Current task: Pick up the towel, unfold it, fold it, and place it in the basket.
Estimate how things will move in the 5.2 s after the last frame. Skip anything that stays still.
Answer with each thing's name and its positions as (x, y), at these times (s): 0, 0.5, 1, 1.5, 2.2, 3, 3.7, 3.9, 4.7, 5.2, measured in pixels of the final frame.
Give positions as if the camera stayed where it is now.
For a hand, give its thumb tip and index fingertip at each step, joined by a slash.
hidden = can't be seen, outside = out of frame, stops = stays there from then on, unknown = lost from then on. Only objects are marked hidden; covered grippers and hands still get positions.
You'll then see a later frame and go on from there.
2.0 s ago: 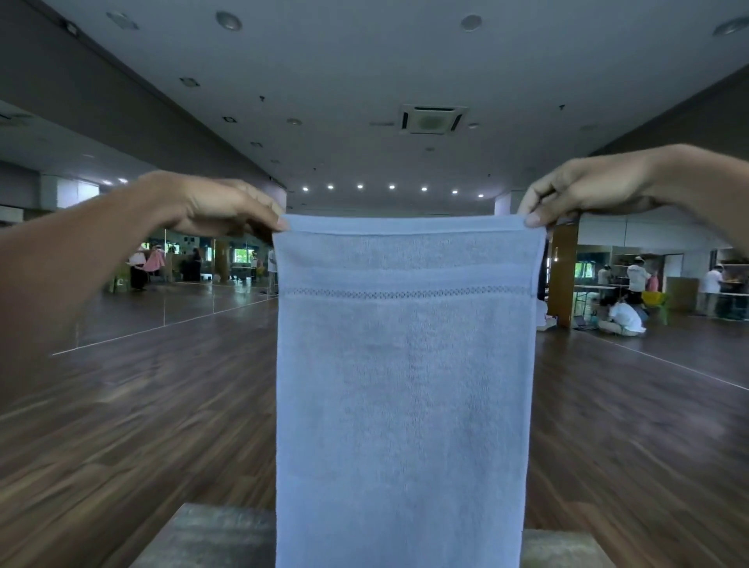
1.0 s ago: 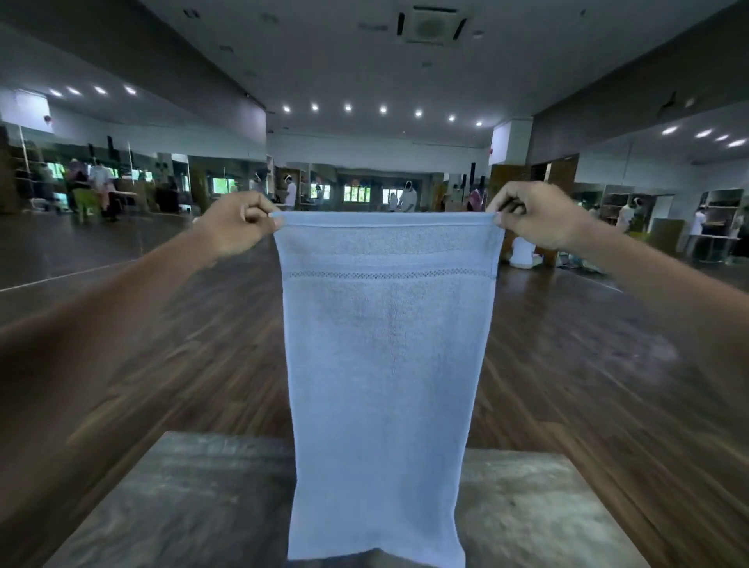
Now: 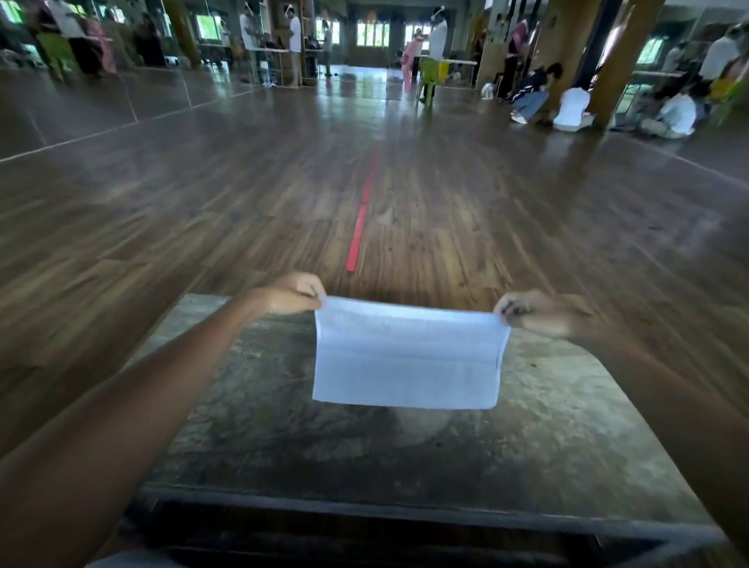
white towel with checkered stripe: (408, 355) (400, 349) (400, 358) (400, 401) (404, 444) (453, 169) (448, 205) (442, 195) (399, 455) (404, 391)
left hand: (320, 305)/(322, 303) (328, 303)/(329, 302) (314, 386)/(319, 388) (320, 451)/(308, 442) (302, 471)/(303, 464) (290, 28)/(291, 42) (286, 15)/(288, 20) (286, 49)/(287, 54) (289, 345)/(288, 345) (317, 321)/(321, 322)
right hand: (506, 321)/(498, 321) (498, 311)/(487, 308) (474, 404)/(466, 398) (494, 457)/(484, 449) (505, 494)/(502, 494) (665, 49)/(655, 71) (662, 34)/(655, 56) (648, 63)/(632, 79) (517, 363)/(516, 357) (507, 341)/(498, 335)

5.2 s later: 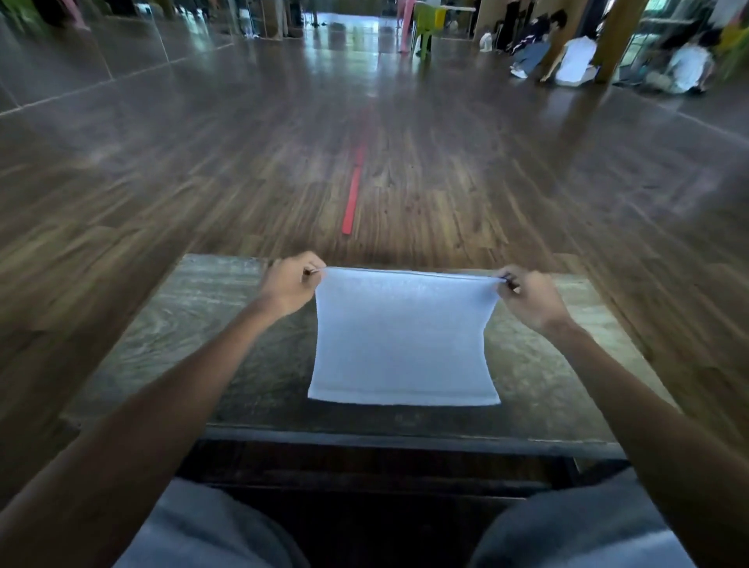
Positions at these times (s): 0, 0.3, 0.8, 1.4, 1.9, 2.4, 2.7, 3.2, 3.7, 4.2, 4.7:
white towel with checkered stripe: (404, 337) (404, 366) (401, 369) (397, 401) (410, 411) (439, 179) (453, 114) (448, 140) (411, 324) (398, 390) (398, 371)
left hand: (320, 273)/(324, 274) (321, 370)/(324, 371) (315, 388)/(315, 383) (304, 432)/(306, 424) (295, 388)/(296, 382) (285, 134)/(286, 140) (290, 39)/(281, 41) (281, 81)/(288, 75) (283, 294)/(293, 285) (314, 348)/(315, 341) (363, 333)/(363, 313)
right hand: (502, 288)/(493, 284) (495, 385)/(489, 378) (488, 408)/(482, 397) (483, 454)/(481, 423) (518, 411)/(524, 404) (596, 141)/(577, 150) (631, 62)/(607, 81) (612, 70)/(592, 79) (537, 300)/(529, 299) (484, 354)/(479, 357) (434, 342)/(437, 334)

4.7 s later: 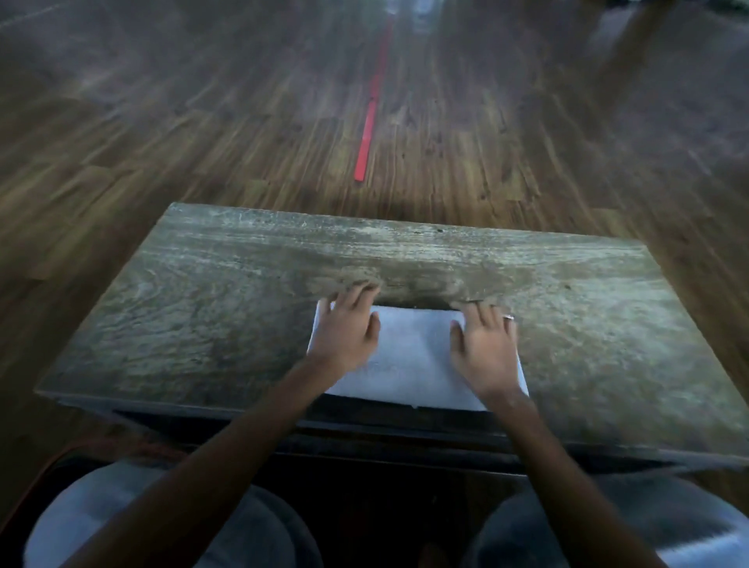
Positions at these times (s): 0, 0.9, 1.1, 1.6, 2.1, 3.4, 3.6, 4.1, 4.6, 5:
white towel with checkered stripe: (415, 356) (414, 359) (414, 359) (412, 360) (415, 358) (380, 350) (371, 347) (359, 345) (385, 375) (409, 360)
left hand: (375, 308)/(376, 281) (381, 347)/(370, 323) (494, 408)/(482, 387) (541, 457)/(510, 416) (501, 423)/(493, 416) (389, 355)/(387, 339) (348, 359)/(342, 360) (308, 353)/(294, 354) (328, 338)/(329, 338) (364, 299)/(365, 292)
right hand: (460, 322)/(463, 310) (507, 326)/(508, 303) (498, 332)/(495, 306) (501, 338)/(500, 322) (507, 306)/(499, 292) (427, 275)/(422, 280) (385, 284)/(370, 284) (333, 296)/(331, 283) (396, 327)/(400, 324) (453, 309)/(456, 305)

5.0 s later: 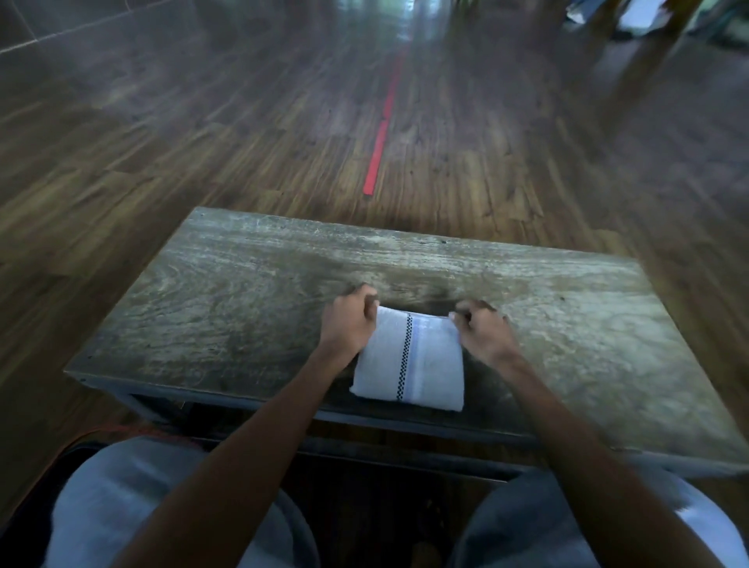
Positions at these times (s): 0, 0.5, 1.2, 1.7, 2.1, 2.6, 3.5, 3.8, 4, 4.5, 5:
left hand: (371, 299)/(372, 294) (401, 344)/(388, 308) (371, 388)/(364, 378) (381, 414)/(372, 411) (377, 409)/(367, 414) (415, 359)/(408, 347) (426, 356)/(419, 325) (426, 354)/(414, 322) (407, 355)/(393, 322) (405, 354)/(372, 311) (375, 354)/(354, 326)
right hand: (454, 312)/(456, 309) (423, 352)/(449, 317) (385, 361)/(402, 321) (387, 367)/(399, 325) (384, 369)/(398, 326) (470, 380)/(467, 384) (452, 388)/(456, 405) (452, 373)/(479, 399) (442, 361)/(446, 345) (428, 343)/(454, 315) (430, 356)/(443, 362)

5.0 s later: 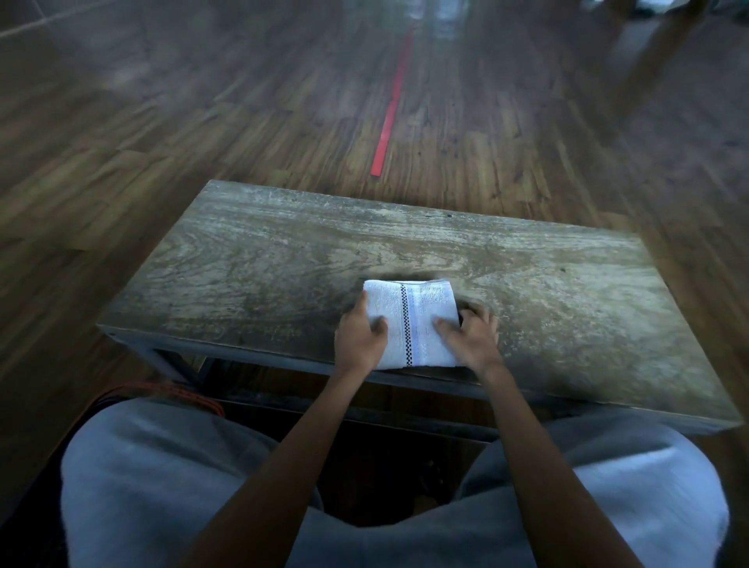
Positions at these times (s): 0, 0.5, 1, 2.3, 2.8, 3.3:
white towel with checkered stripe: (411, 323) (396, 327) (146, 380) (94, 483) (119, 479) (121, 482)
left hand: (382, 314)/(362, 289) (361, 313)/(343, 293) (79, 398)/(50, 376) (53, 526)/(33, 523) (84, 517)/(67, 518) (108, 490)/(80, 494)
right hand: (433, 316)/(445, 324) (434, 313)/(440, 292) (198, 329)/(174, 318) (116, 439)/(91, 438) (133, 441)/(121, 437) (117, 466)/(115, 444)

